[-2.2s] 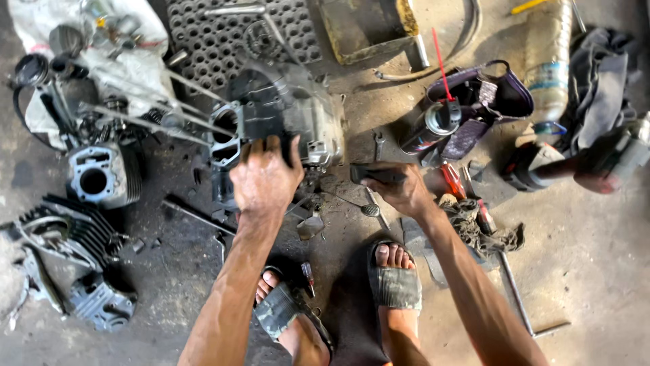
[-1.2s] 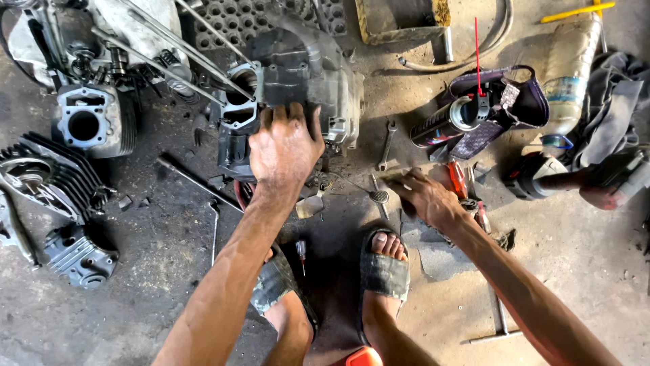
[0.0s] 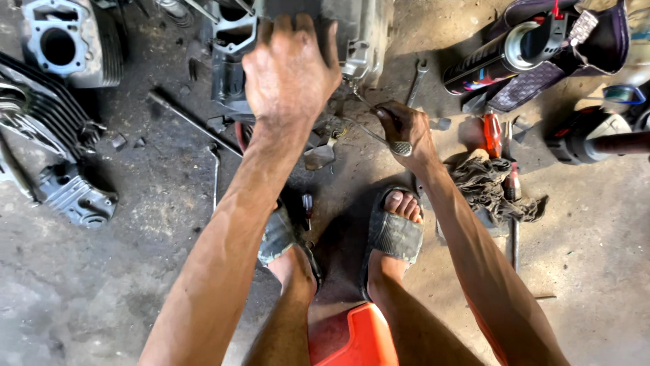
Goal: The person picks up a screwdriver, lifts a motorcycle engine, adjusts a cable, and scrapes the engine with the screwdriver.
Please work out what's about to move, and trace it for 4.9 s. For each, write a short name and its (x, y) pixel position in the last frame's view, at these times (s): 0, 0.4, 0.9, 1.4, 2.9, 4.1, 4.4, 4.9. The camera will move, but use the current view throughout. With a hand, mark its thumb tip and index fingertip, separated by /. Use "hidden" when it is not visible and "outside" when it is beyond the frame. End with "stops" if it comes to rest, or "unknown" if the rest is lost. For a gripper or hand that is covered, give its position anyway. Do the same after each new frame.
motorcycle engine: (303, 36) (299, 10) (306, 4) (318, 2) (344, 24) (327, 10) stops
dark-handled screwdriver: (374, 110) (373, 103) (366, 106) (362, 105) (358, 97) (367, 103) stops
left hand: (337, 22)/(300, 37) (331, 22)/(297, 35) (335, 22)/(301, 35) (333, 26)/(304, 38) (333, 34)/(307, 49) (328, 31)/(301, 42) (333, 32)/(305, 41) (336, 30)/(309, 42)
right hand: (379, 109)/(374, 114) (372, 100)/(370, 106) (364, 107)/(359, 103) (358, 103)/(368, 119) (358, 100)/(358, 96) (365, 101)/(360, 116) (361, 93)/(366, 110) (356, 96)/(356, 113)

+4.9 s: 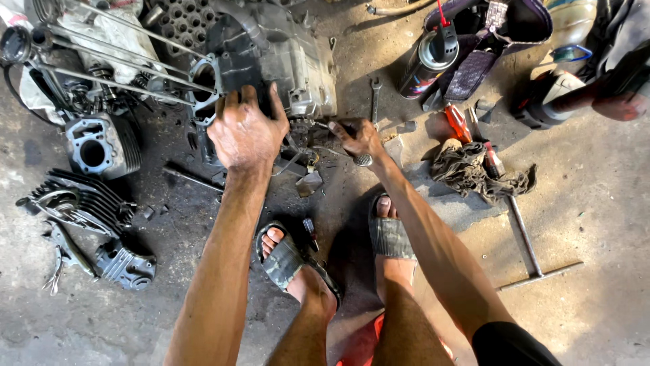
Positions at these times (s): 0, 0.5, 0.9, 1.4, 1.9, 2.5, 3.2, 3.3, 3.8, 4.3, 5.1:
motorcycle engine: (264, 76) (262, 78) (262, 76) (261, 80) (264, 77) (266, 76) (268, 77) (269, 77) (269, 76) (270, 73) (277, 70)
dark-handled screwdriver: (333, 127) (333, 133) (340, 133) (338, 126) (334, 125) (338, 131) (332, 144) (332, 140) (337, 146) (336, 134) (337, 121)
right hand: (326, 127)/(330, 140) (329, 136)/(331, 147) (329, 133)/(329, 144) (329, 125)/(345, 137) (321, 124)/(336, 136) (331, 127)/(329, 127) (332, 139)/(333, 160) (330, 142)/(334, 159) (342, 140)/(338, 156) (332, 131)/(334, 147) (334, 126)/(343, 129)

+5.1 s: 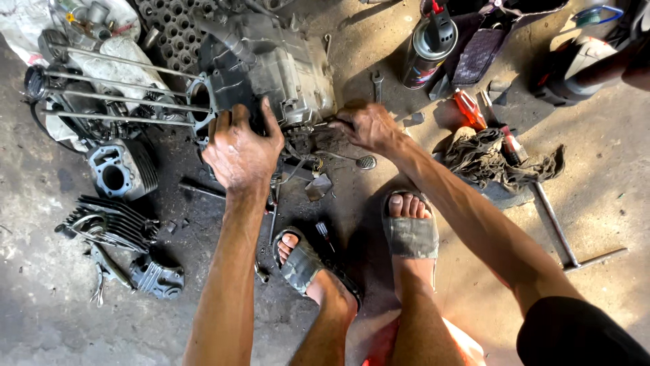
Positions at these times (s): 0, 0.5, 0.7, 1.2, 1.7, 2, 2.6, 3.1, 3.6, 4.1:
motorcycle engine: (260, 83) (262, 88) (266, 87) (265, 84) (263, 83) (263, 91) (264, 81) (265, 84) (265, 87) (274, 86)
right hand: (330, 129)/(341, 130) (327, 125)/(342, 126) (330, 127)/(342, 132) (329, 124)/(342, 127) (332, 124)/(344, 125) (334, 128)/(340, 127) (334, 123)/(340, 119) (330, 124)/(339, 123) (329, 126)/(338, 123) (318, 126)/(319, 120)

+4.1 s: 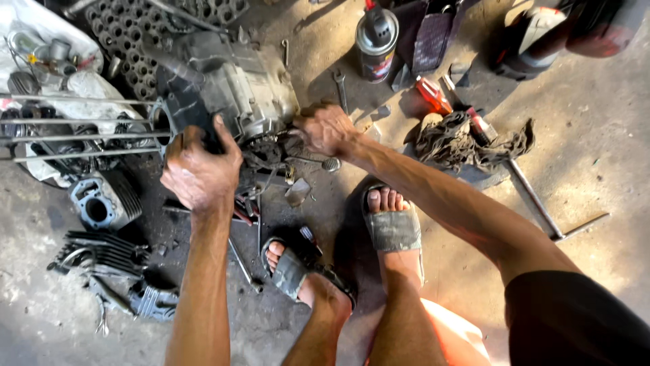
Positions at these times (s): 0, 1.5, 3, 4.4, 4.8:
motorcycle engine: (225, 100) (232, 97) (244, 95) (233, 95) (236, 110)
dark-handled screwdriver: (292, 131) (299, 131) (297, 130) (308, 159) (362, 152)
left hand: (216, 121)/(208, 140) (216, 120)/(206, 138) (217, 120)/(213, 140) (214, 118)/(206, 136) (243, 143)/(237, 157)
right hand: (283, 132)/(285, 125) (297, 134)/(298, 129) (293, 135)/(307, 136) (305, 162)/(304, 164) (367, 154)/(351, 156)

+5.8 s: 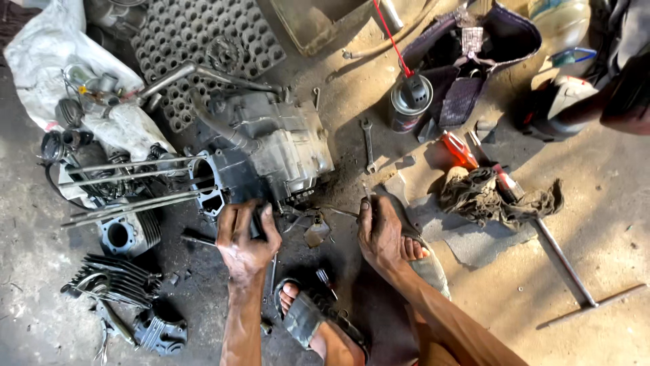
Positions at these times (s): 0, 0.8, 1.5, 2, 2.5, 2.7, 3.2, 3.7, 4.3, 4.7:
motorcycle engine: (262, 153) (237, 126) (234, 134) (225, 131) (220, 131) (225, 130) (233, 125) (235, 124) stops
dark-handled screwdriver: (368, 199) (338, 54) (356, 89) (373, 142) (322, 119) (282, 18) outside (290, 51) (289, 59) (294, 58)
engine wiring cable: hidden (309, 69) (309, 69) (309, 69) (309, 69) (309, 69) (275, 52) (282, 44) (284, 43) (285, 39)
left hand: (270, 208)/(262, 204) (214, 38)/(216, 58) (230, 45)/(229, 74) (213, 47)/(225, 74) (208, 49)/(220, 67) (211, 55)/(220, 59) (264, 94)/(245, 85) (262, 96)/(249, 88) stops
right hand: (366, 205)/(369, 205) (343, 61)/(338, 81) (365, 88)/(355, 109) (378, 147)/(374, 168) (308, 129)/(319, 145) (289, 43)/(298, 44) (284, 22)/(293, 16) (262, 67)/(278, 82) (266, 69)/(274, 80) (264, 68)/(285, 92)

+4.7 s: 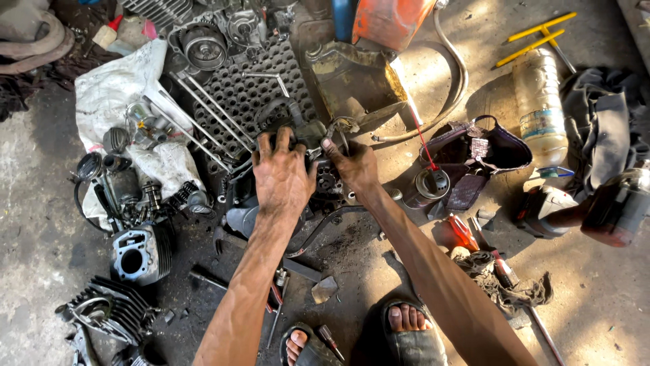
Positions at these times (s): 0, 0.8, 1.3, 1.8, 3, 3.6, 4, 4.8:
motorcycle engine: (288, 183) (281, 189) (286, 191) (288, 187) (295, 184) (287, 190) (283, 187) (267, 187)
dark-handled screwdriver: (342, 140) (316, 200) (319, 212) (318, 205) (327, 208) (328, 210) (333, 205) (328, 199)
left hand: (309, 165)/(300, 158) (292, 136)/(292, 134) (288, 134)/(288, 129) (288, 133)/(292, 129) (288, 135)/(293, 134) (288, 132)/(291, 129) (291, 135)/(288, 134) (288, 137)/(285, 132)
right hand: (318, 144)/(329, 164) (317, 206)/(318, 205) (314, 214)/(313, 217) (312, 210)/(314, 209) (318, 213)/(319, 218) (325, 210)/(329, 218) (321, 211)/(326, 211) (329, 205)/(346, 209)

